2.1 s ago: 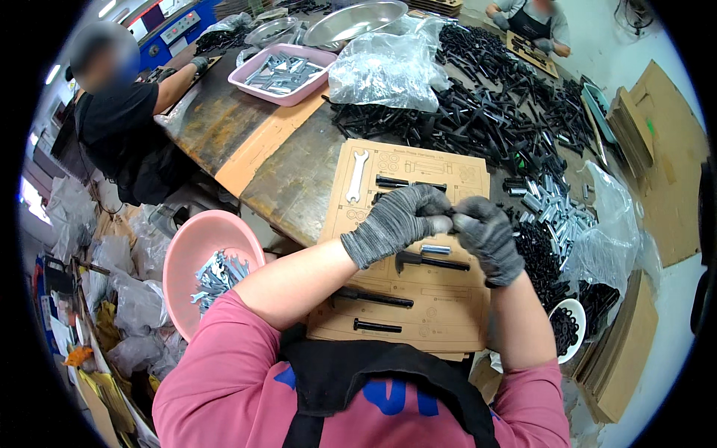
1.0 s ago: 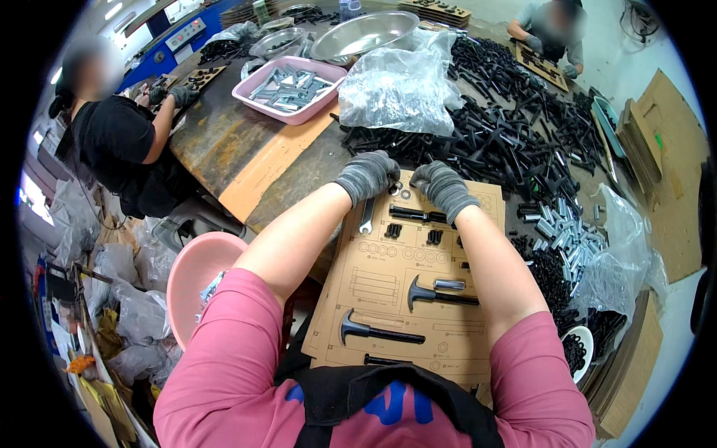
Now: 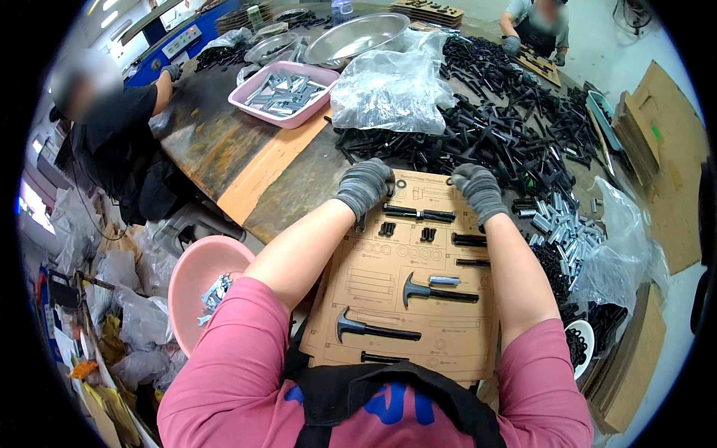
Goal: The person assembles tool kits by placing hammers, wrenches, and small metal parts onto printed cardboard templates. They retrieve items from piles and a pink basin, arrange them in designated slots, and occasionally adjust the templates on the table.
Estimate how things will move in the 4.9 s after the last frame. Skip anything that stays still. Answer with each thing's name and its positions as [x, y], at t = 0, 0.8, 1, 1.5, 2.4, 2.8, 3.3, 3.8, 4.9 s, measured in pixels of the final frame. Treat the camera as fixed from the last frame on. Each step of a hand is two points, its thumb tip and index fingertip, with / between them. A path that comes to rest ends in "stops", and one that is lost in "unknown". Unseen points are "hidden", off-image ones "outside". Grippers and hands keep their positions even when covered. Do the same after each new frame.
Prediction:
cardboard template with tool kit: [403, 276] [403, 276] [403, 276] [403, 272] [401, 274] [381, 272] [268, 234] [241, 205] [244, 201]
black washers: [398, 186] [397, 189] [398, 186] [397, 191] [254, 145] stops
stack of printed cardboard templates: hidden hidden hidden hidden hidden hidden [391, 280] [391, 280] [409, 272]
left hand: [388, 187]/[388, 183] [384, 193]/[391, 186] [394, 198]/[393, 191] [388, 190]/[396, 184] [310, 359]/[302, 335] [269, 334]/[274, 330] [186, 238]/[189, 232] [161, 222]/[165, 220] [349, 249]/[341, 217]
right hand: [449, 177]/[449, 174] [403, 190]/[407, 184] [419, 180]/[421, 177] [487, 177]/[489, 169] [495, 193]/[498, 188] [473, 190]/[476, 187] [378, 173]/[378, 172] [321, 155]/[323, 156] [478, 252]/[488, 233]

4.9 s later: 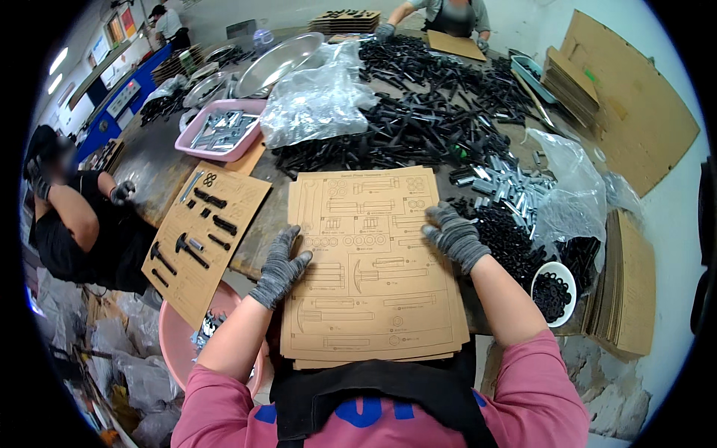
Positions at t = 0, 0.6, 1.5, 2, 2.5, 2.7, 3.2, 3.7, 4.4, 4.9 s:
silver metal socket: hidden [478, 178] [385, 258] [391, 261] stops
black claw hammer: hidden hidden hidden hidden hidden hidden [435, 145] [424, 215] [483, 250] [484, 259]
black claw hammer: hidden hidden hidden hidden hidden hidden hidden [403, 209] [374, 246] [402, 271]
left hand: [307, 255]/[293, 228] [373, 236]/[369, 210] stops
right hand: [426, 228]/[432, 209] [478, 188]/[481, 178] [395, 260]/[395, 248] [408, 252]/[408, 237] [422, 157]/[432, 133] [420, 152]/[427, 130] [430, 153]/[430, 147] [420, 230]/[417, 221] [463, 263]/[476, 252] [465, 270]/[478, 261]

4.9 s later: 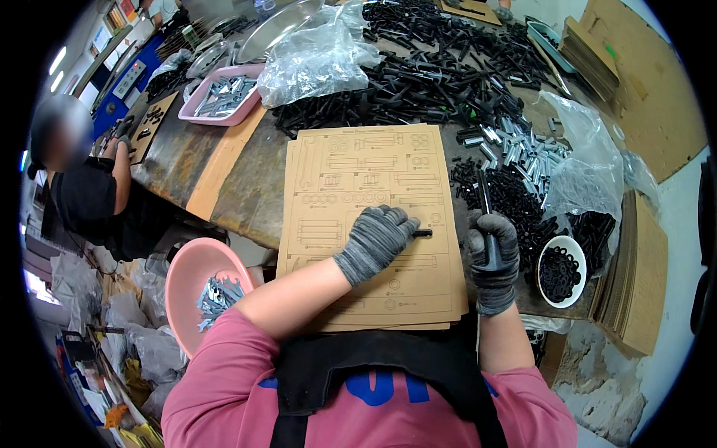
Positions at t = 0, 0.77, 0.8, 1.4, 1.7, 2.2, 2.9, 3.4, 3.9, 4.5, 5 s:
black claw hammer: [488, 224] [386, 234] stops
black claw hammer: [401, 233] [340, 229] [340, 246] [334, 274] [325, 275] stops
clear plastic bag with white label: [583, 162] [583, 162] [583, 162] [583, 162] [583, 162] [583, 162] [583, 162] [580, 180] [568, 182] [594, 146] [586, 163]
left hand: [408, 234]/[414, 222] [342, 245]/[345, 229] [342, 253]/[344, 235] [334, 263]/[331, 232] [297, 226]/[295, 199] [298, 229]/[298, 203] [299, 229]/[298, 204] [296, 228]/[295, 205] [294, 231]/[285, 205] [286, 230]/[280, 209] [469, 193]/[443, 127]
right hand: [466, 235]/[480, 224] [426, 240]/[420, 227] [430, 239]/[424, 226] [477, 242]/[477, 229] [581, 233]/[583, 229] [583, 231]/[590, 215] [585, 243]/[583, 223] [611, 179]/[626, 159] [605, 177]/[608, 183] [652, 130]/[648, 122] [637, 184]/[633, 174]

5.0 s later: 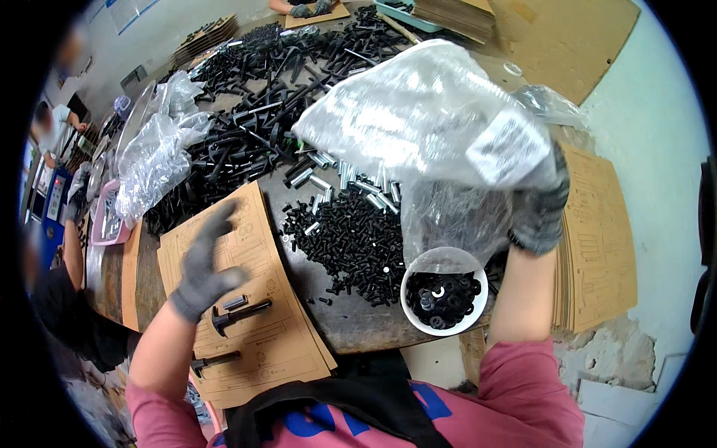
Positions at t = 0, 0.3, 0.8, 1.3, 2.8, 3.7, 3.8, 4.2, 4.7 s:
clear plastic bag with white label: [443, 140] [448, 179] [472, 160] [497, 144] [494, 46] [515, 2] outside outside [430, 13]
left hand: [250, 277]/[228, 204] [416, 163]/[426, 148] [461, 73]/[474, 77] [528, 37]/[518, 33] unknown
right hand: [523, 140]/[515, 125] [436, 289]/[445, 261] [470, 258]/[530, 229] [462, 237]/[523, 209] [541, 114]/[544, 118] [632, 23]/[626, 17] [617, 11]/[614, 7] outside [536, 105]/[542, 99]

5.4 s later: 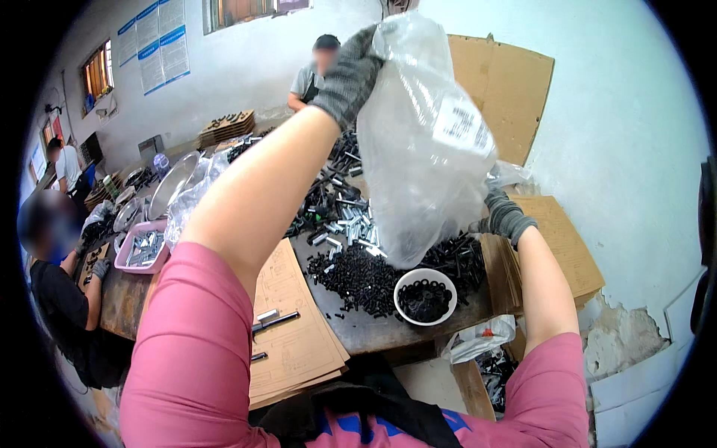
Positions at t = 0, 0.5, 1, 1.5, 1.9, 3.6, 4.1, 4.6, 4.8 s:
clear plastic bag with white label: [423, 146] [434, 152] [446, 149] [442, 152] [455, 138] [485, 110] [410, 92] [423, 96] [418, 100]
left hand: [387, 50]/[390, 29] [399, 48]/[397, 28] [337, 148]/[332, 121] [311, 263]/[314, 240] [282, 289]/[285, 270] [484, 195]/[481, 202] [423, 125]/[439, 135] [416, 157]/[430, 170] [423, 154]/[429, 162]
right hand: [484, 219]/[487, 181] [466, 102]/[457, 104] [476, 87]/[483, 84] [469, 85]/[469, 83] [481, 80]/[475, 79] unknown

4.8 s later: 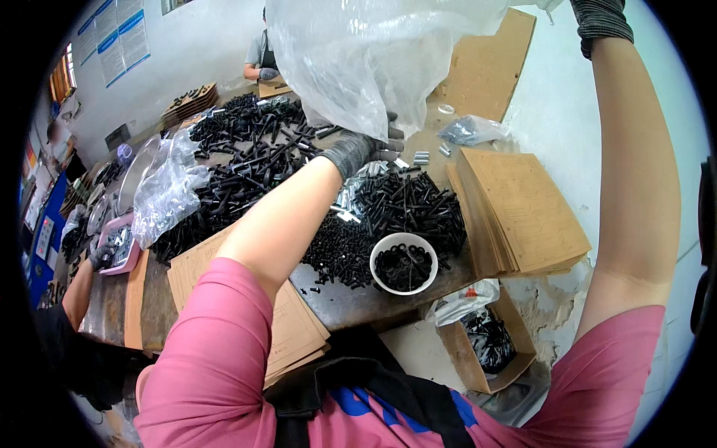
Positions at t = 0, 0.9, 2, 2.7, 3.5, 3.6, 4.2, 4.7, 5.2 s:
clear plastic bag with white label: [375, 50] [158, 202] [226, 221] [229, 232] [219, 222] [219, 220] [223, 226] stops
crumpled clear plastic bag: [167, 198] hidden [169, 194] [173, 208] [141, 163] [135, 165] [143, 173] [164, 179] [134, 158]
left hand: [384, 109]/[392, 118] [191, 169]/[212, 134] [156, 202]/[152, 208] [143, 196]/[141, 197] [117, 105]/[114, 106] [106, 105]/[103, 105] [123, 154]/[131, 150] [163, 210]/[161, 198] [108, 135]/[108, 135]

